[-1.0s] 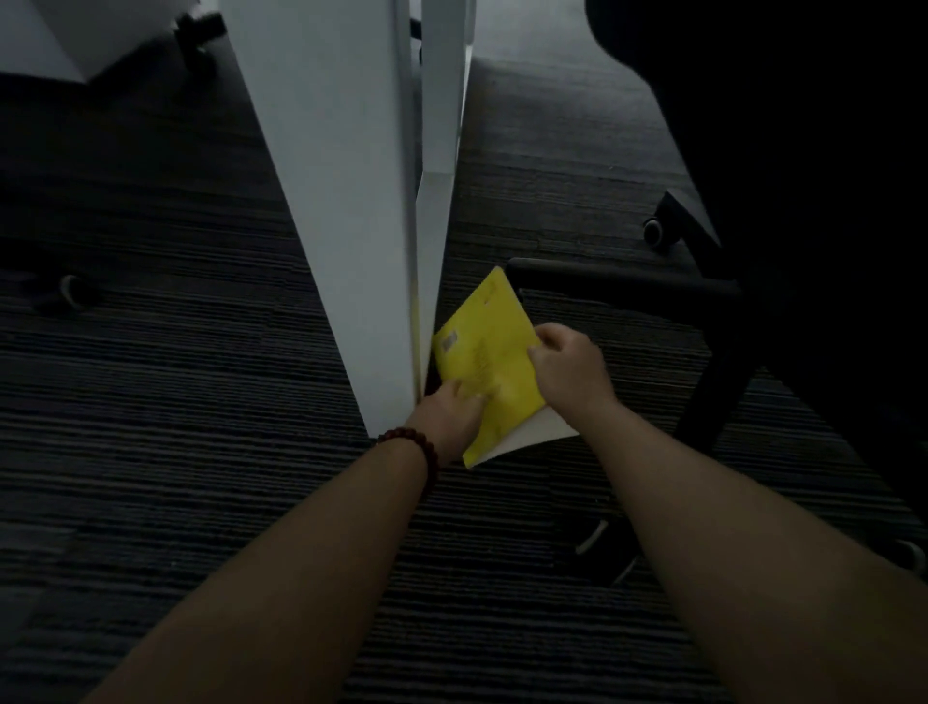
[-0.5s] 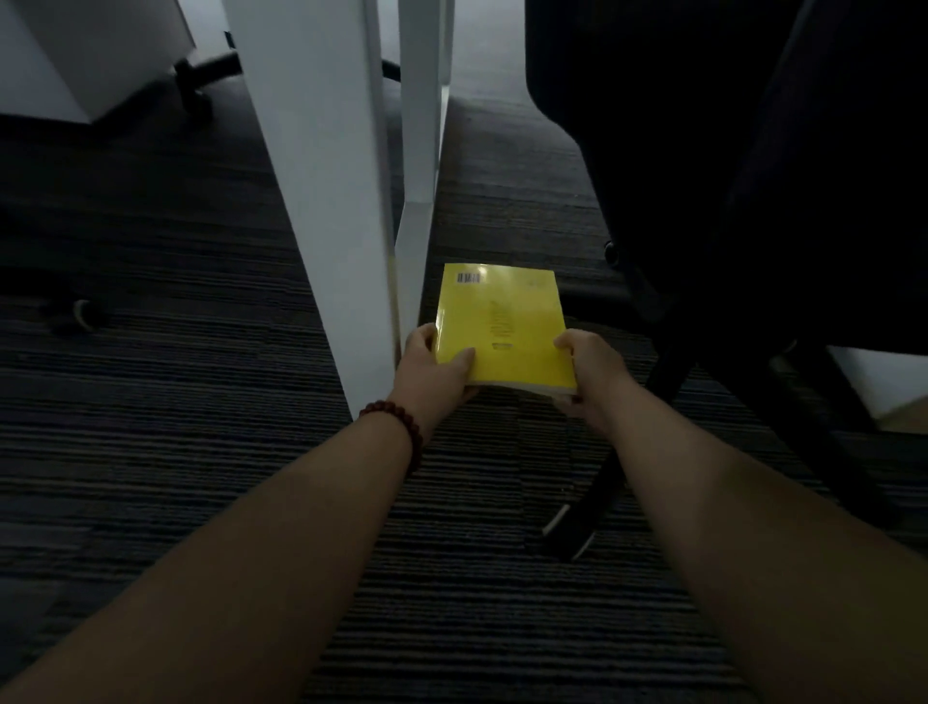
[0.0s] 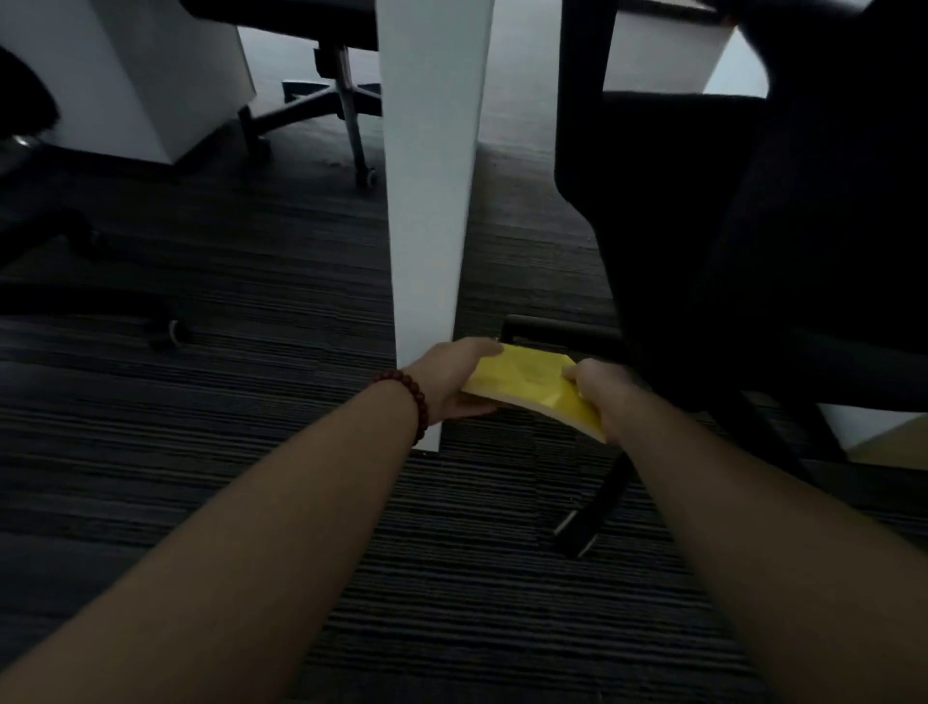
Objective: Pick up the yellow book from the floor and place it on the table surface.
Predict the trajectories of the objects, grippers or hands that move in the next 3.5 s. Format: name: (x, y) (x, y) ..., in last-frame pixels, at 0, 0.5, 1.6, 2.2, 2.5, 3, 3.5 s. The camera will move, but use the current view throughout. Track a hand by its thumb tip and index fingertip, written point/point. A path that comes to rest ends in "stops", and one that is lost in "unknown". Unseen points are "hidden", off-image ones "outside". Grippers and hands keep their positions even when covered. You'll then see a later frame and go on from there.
yellow book: (532, 385) (520, 403) hidden hidden hidden outside outside
left hand: (502, 351)/(499, 360) (476, 370)/(486, 363) unknown
right hand: (562, 368)/(578, 381) (563, 368)/(537, 396) unknown

